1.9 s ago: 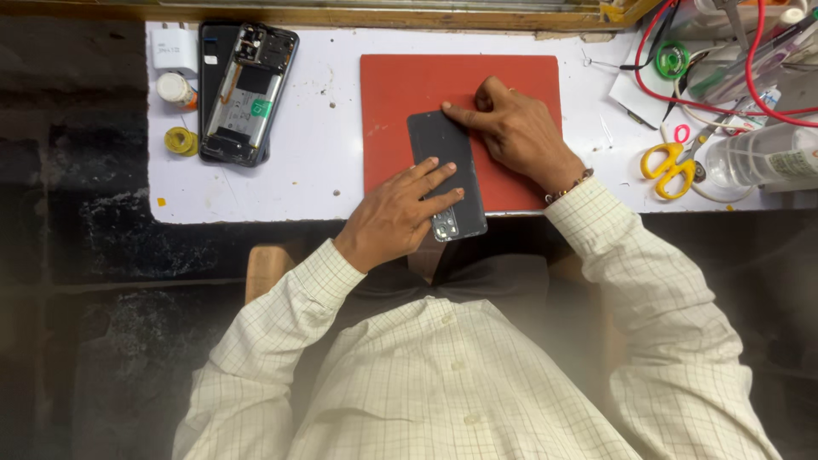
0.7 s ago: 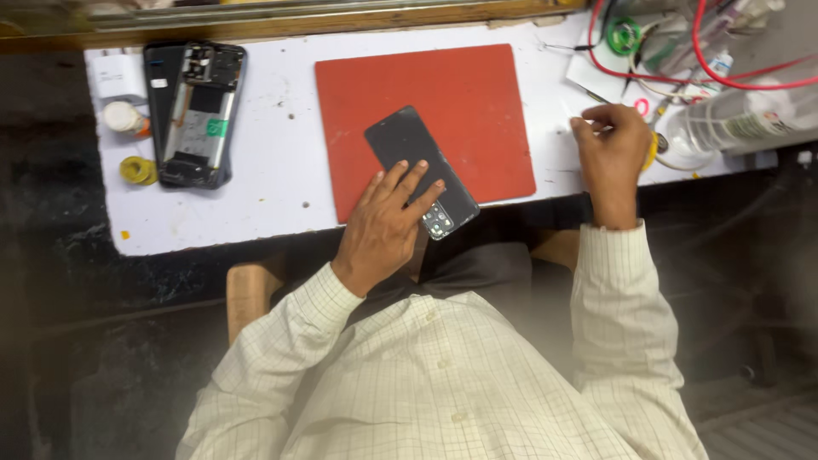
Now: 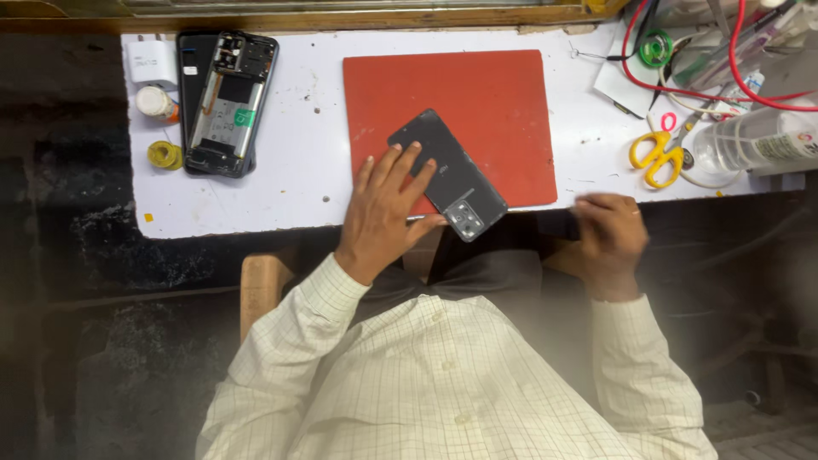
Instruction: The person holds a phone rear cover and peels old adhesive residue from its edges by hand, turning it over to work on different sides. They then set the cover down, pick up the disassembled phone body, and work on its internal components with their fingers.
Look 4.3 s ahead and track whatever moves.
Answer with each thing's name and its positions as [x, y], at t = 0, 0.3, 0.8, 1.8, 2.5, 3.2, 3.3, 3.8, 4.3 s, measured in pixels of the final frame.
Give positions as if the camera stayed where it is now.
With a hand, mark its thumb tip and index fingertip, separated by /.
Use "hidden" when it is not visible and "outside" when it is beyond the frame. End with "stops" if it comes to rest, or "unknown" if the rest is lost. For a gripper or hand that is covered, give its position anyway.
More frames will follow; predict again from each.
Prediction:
black phone rear cover: [447, 175] [452, 167] [458, 167] [457, 168] [457, 170] [461, 169] [461, 169] [450, 174] [474, 151]
small metal scalpel blade: [512, 135] [468, 136] [454, 131] [427, 120] [430, 119] [499, 95] [506, 97] [499, 94] [499, 94]
left hand: [450, 221]/[430, 160] [476, 213]/[445, 161] [468, 210]/[436, 164] [467, 210]/[437, 165] [465, 212]/[436, 166] [447, 186]/[429, 148] [437, 173]/[412, 132] [424, 150]/[405, 123] [414, 102]/[416, 106]
right hand: [581, 202]/[586, 197] [487, 143]/[488, 135] [448, 120]/[446, 113] [438, 124]/[435, 116] [441, 123]/[437, 117] [505, 89]/[513, 88] [508, 99]/[521, 93] [436, 201]/[470, 142] [502, 139]/[513, 112]

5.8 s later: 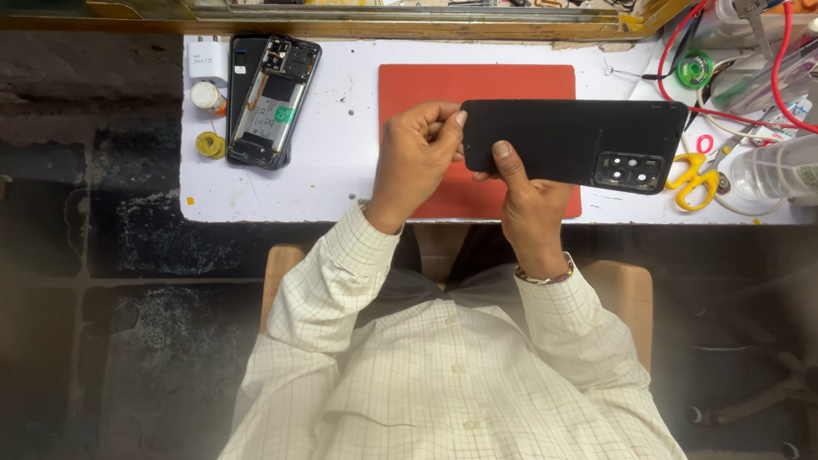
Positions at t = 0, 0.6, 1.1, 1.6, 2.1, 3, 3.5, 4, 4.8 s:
black phone rear cover: [570, 144] [550, 160] [543, 126] [552, 124] [563, 116] stops
left hand: [463, 115]/[470, 119] [457, 123]/[447, 132] [445, 146]/[438, 144] [443, 146]/[434, 143] [438, 110]/[440, 132] [457, 124]/[464, 124] [467, 123]/[451, 133] [468, 132]/[457, 140] [465, 136]/[454, 147]
right hand: [501, 142]/[502, 128] [484, 155]/[489, 146] [492, 155]/[499, 141] [502, 147]/[512, 130] [515, 141]/[522, 122] [515, 141]/[523, 127] [508, 148]/[514, 135] [517, 145]/[522, 129] [515, 153]/[522, 131]

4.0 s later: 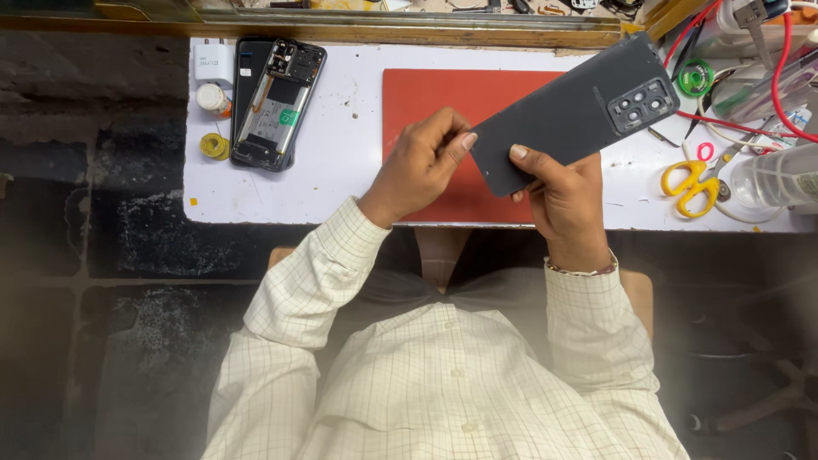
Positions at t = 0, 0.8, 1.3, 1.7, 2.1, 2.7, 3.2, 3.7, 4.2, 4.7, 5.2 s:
black phone rear cover: [573, 116] [570, 121] [555, 120] [561, 120] [564, 122] [528, 146] [505, 153] [488, 172] [492, 172] [493, 173] [490, 179]
left hand: [471, 137]/[460, 144] [467, 140]/[456, 151] [460, 160]/[447, 162] [454, 148]/[444, 157] [437, 127]/[427, 139] [226, 223]/[223, 219] [473, 127]/[464, 135] [476, 94]/[469, 97] [474, 91]/[469, 107] [475, 100]/[484, 107] [470, 111]/[479, 117]
right hand: [519, 150]/[525, 135] [517, 159]/[525, 137] [505, 172]/[513, 161] [511, 173]/[521, 152] [517, 170]/[526, 141] [509, 197]/[503, 148] [482, 202]/[474, 168] [490, 218]/[475, 197] [497, 149]/[493, 123] [496, 149]/[501, 123] [492, 157]/[496, 122]

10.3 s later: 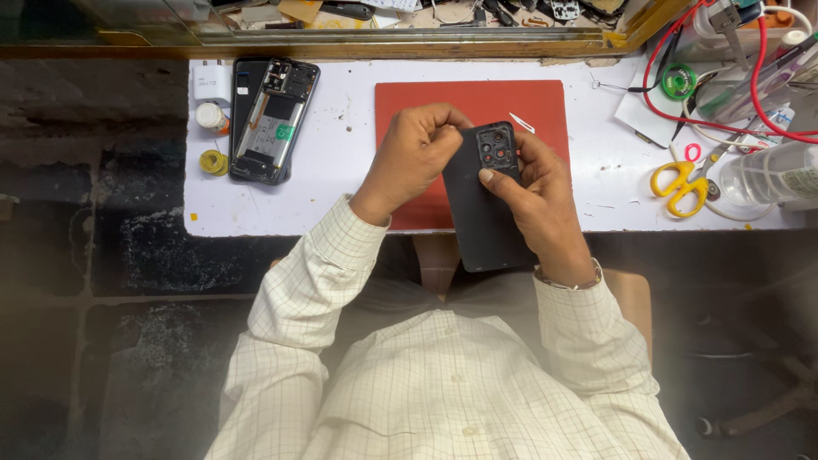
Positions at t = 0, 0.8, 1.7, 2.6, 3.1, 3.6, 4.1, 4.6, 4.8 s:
black phone rear cover: [487, 198] [467, 192] [452, 200] [447, 215] [444, 215] [445, 216] [445, 217] [444, 215] [447, 195]
left hand: [457, 130]/[471, 137] [456, 132]/[462, 129] [471, 156]/[469, 151] [472, 170]/[467, 167] [474, 171]/[462, 170] [478, 174]/[459, 178] [476, 175]/[461, 178] [475, 170]/[460, 172] [458, 139]/[455, 150]
right hand: [484, 175]/[484, 142] [475, 169]/[494, 125] [489, 125]/[477, 138] [467, 152]/[465, 143] [476, 145]/[467, 142] [480, 146]/[471, 145] [480, 144]/[471, 146] [481, 135]/[472, 141] [479, 145]/[477, 134]

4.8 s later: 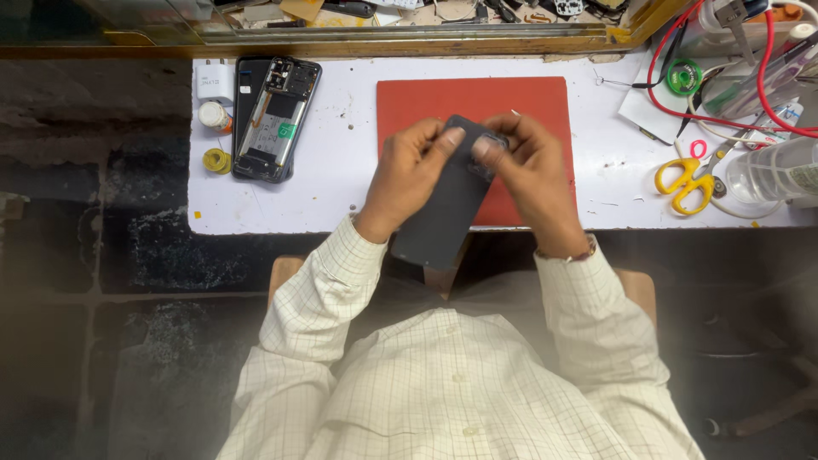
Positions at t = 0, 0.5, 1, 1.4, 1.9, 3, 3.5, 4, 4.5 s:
black phone rear cover: [450, 193] [488, 195] [499, 204] [497, 203] [484, 184] [464, 199] stops
left hand: [460, 137]/[457, 148] [449, 125]/[442, 135] [461, 147]/[456, 148] [464, 129]/[455, 131] [468, 134]/[463, 132] [465, 164]/[474, 131] [460, 163]/[472, 131] [463, 166]/[474, 133] [464, 167]/[477, 135]
right hand: [481, 143]/[480, 131] [480, 158]/[474, 146] [473, 167]/[477, 169] [470, 170]/[477, 171] [488, 136]/[478, 134] [499, 149]/[488, 143] stops

